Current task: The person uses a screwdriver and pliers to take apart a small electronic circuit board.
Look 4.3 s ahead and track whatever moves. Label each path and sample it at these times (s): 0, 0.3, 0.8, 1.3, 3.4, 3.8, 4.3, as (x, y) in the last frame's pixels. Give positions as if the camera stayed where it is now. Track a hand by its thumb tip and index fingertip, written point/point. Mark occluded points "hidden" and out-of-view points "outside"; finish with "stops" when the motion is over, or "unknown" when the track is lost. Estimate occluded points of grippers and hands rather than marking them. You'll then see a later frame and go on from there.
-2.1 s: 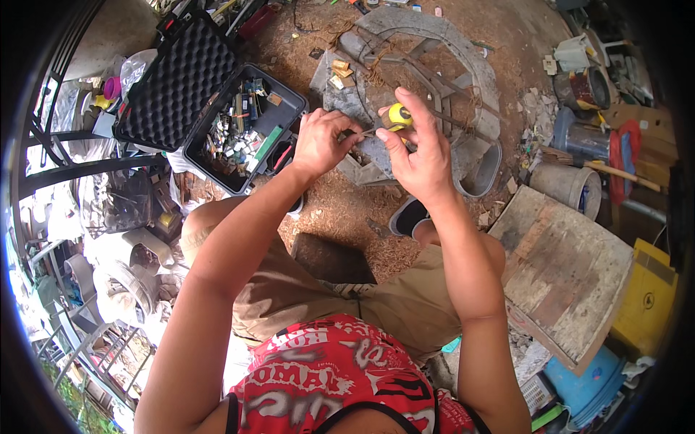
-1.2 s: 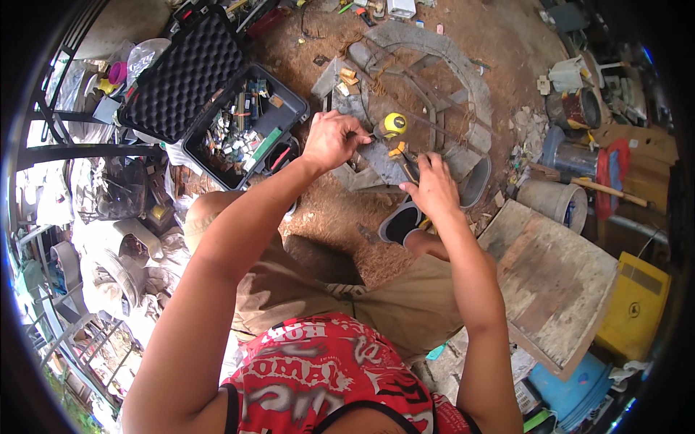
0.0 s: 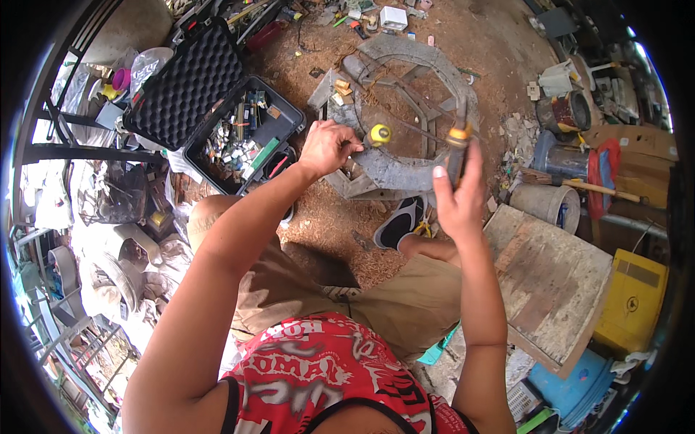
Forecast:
yellow and black screwdriver: (379, 135) (396, 166) (398, 192) (421, 199) (418, 164) (428, 159) (437, 174)
orange and black pliers: (457, 146) (401, 163) stops
small green circuit board with metal shield: (356, 146) (356, 143) (356, 134) (356, 122) (382, 129) (381, 131) (391, 142)
left hand: (359, 149)/(353, 146) (361, 131)/(355, 126) (352, 141)/(364, 136) (363, 133)/(364, 116) (383, 137)/(392, 111) (382, 137)/(392, 112) (383, 137)/(401, 125)
right hand: (435, 171)/(466, 138) (393, 186)/(404, 161) (405, 209)/(410, 175) (425, 212)/(421, 183) (438, 197)/(433, 168) (452, 186)/(444, 159) (419, 172)/(427, 152)

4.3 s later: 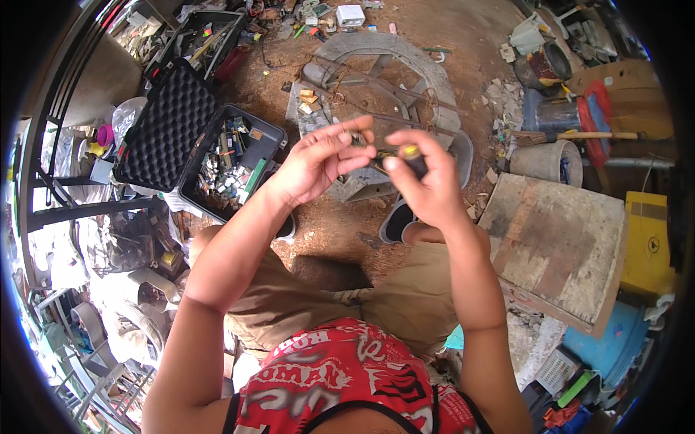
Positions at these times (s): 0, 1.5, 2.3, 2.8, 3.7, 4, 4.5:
yellow and black screwdriver: (409, 158) (378, 125) (375, 123) (364, 124) (395, 116) (348, 144) (331, 102)
small green circuit board with metal shield: (357, 138) (351, 125) (356, 118) (356, 117) (336, 106) (246, 70) (267, 67)
left hand: (346, 135)/(365, 119) (349, 128)/(358, 121) (359, 127)/(360, 128) (354, 125)/(357, 115) (331, 104)/(338, 95) (237, 71)/(242, 60) (260, 66)/(264, 55)
right hand: (390, 162)/(395, 139) (359, 124)/(365, 118) (365, 127)/(370, 114) (365, 129)/(372, 118) (385, 122)/(391, 117) (363, 144)/(365, 124) (349, 104)/(348, 91)

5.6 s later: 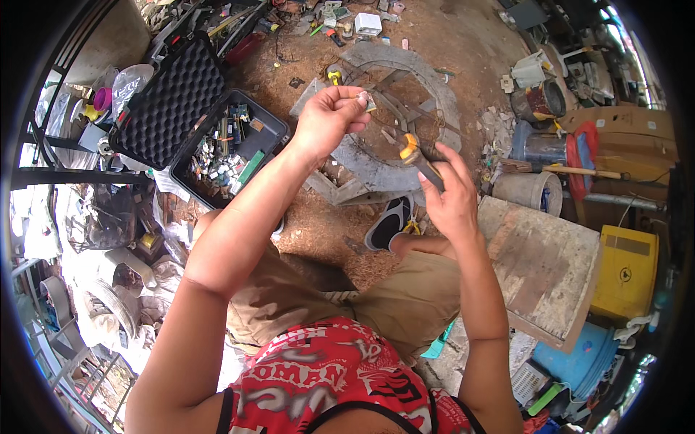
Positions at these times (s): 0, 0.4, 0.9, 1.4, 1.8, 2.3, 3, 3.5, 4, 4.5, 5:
orange and black pliers: (417, 158) (417, 131) (416, 128) (416, 153) (425, 177) (420, 156) (418, 145) (416, 167) (417, 175) (429, 166) (428, 171)
small green circuit board with metal shield: (368, 102) (371, 104) (373, 106) (378, 124) (379, 161) (379, 124) (381, 124) (378, 138) (378, 150) (389, 136) (390, 138)
left hand: (366, 98)/(364, 95) (369, 102)/(366, 98) (371, 106)/(368, 100) (373, 133)/(372, 124) (369, 159)/(379, 152) (376, 129)/(377, 119) (380, 130)/(380, 119) (374, 145)/(380, 132) (369, 149)/(374, 138) (382, 139)/(379, 133) (383, 139)/(380, 135)
right hand: (422, 178)/(430, 167) (432, 166)/(436, 139) (428, 162)/(434, 137) (423, 173)/(434, 173) (433, 195)/(442, 202) (431, 181)/(434, 163) (437, 178)/(438, 155) (434, 193)/(427, 193) (444, 213)/(437, 211) (443, 190)/(441, 186) (434, 206)/(429, 205)

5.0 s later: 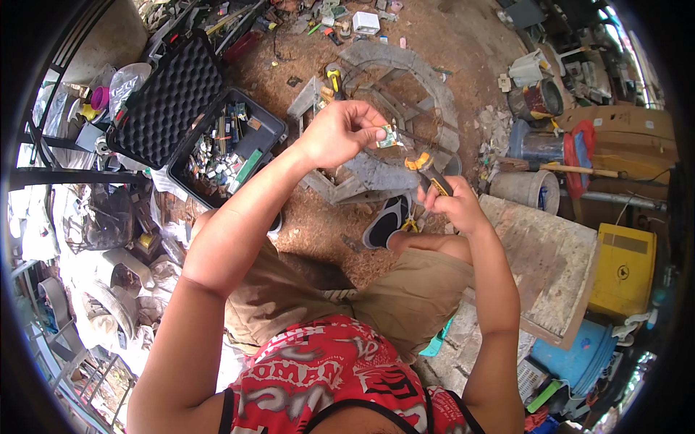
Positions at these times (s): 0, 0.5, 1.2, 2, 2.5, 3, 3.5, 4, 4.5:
orange and black pliers: (426, 169) (421, 180) (416, 181) (415, 168) (412, 162) (414, 158) (414, 161) (430, 136) (417, 131)
small green circuit board with metal shield: (388, 137) (386, 145) (382, 142) (380, 134) (381, 123) (387, 127) (387, 127) (346, 84) (344, 80)
left hand: (381, 137)/(379, 133) (380, 140)/(386, 132) (377, 138)/(381, 110) (371, 135)/(367, 113) (373, 124)/(366, 105) (378, 128)/(372, 110) (379, 129)/(377, 117) (340, 87)/(336, 75) (340, 83)/(337, 70)
right hand: (432, 204)/(427, 202) (437, 217)/(433, 214) (425, 205)/(418, 205) (424, 195)/(414, 179) (422, 196)/(410, 171) (423, 185)/(423, 173) (416, 194)/(412, 193) (437, 165)/(429, 162) (431, 150)/(431, 142)

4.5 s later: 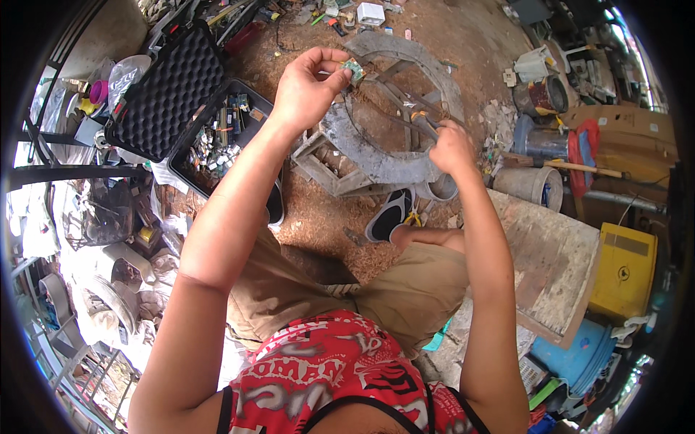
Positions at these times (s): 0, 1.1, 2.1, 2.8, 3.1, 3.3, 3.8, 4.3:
orange and black pliers: (425, 125) (384, 149) (391, 156) stops
small green circuit board with metal shield: (353, 71) (379, 109) (460, 163) hidden hidden hidden hidden hidden
square gold and brown chip: hidden hidden hidden hidden hidden (330, 101) (351, 105) (402, 119)
left hand: (349, 73)/(345, 60) (370, 110)/(380, 94) (355, 136)/(354, 123) (328, 105)/(313, 89) (329, 110)/(315, 93) (322, 120)/(309, 98) (328, 119)/(318, 101) (388, 141)/(391, 103)
right hand: (439, 144)/(439, 136) (386, 169)/(395, 155) (463, 165)/(462, 160) (449, 162)/(453, 148) (358, 114)/(364, 105) (337, 108)/(348, 100) (347, 112)/(351, 103) (418, 124)/(391, 118)

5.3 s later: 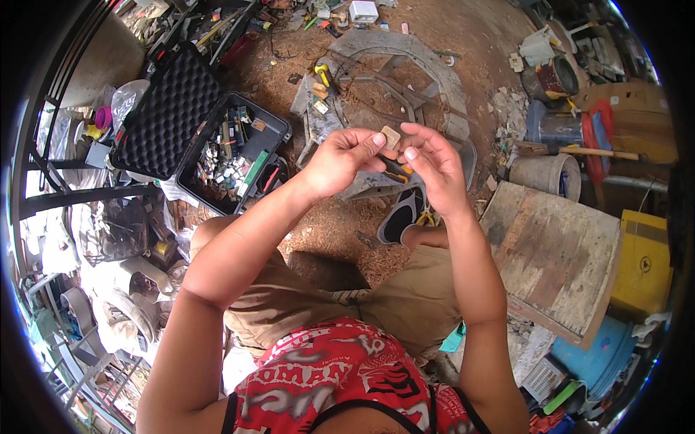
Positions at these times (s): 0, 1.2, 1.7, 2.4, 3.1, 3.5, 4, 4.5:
square gold and brown chip: (389, 138) (396, 150) (398, 148) (395, 144) (199, 8) hidden hidden hidden
left hand: (381, 136)/(391, 149) (388, 149)/(390, 144) (386, 145)/(392, 143) (387, 157)/(391, 133) (201, 18)/(191, 3) unknown
right hand: (407, 150)/(402, 126) (409, 154)/(404, 137) (409, 153)/(404, 141) (399, 157)/(401, 137) (409, 157)/(412, 132) (402, 155)/(404, 133) (404, 155)/(406, 135) (395, 149)/(398, 130)

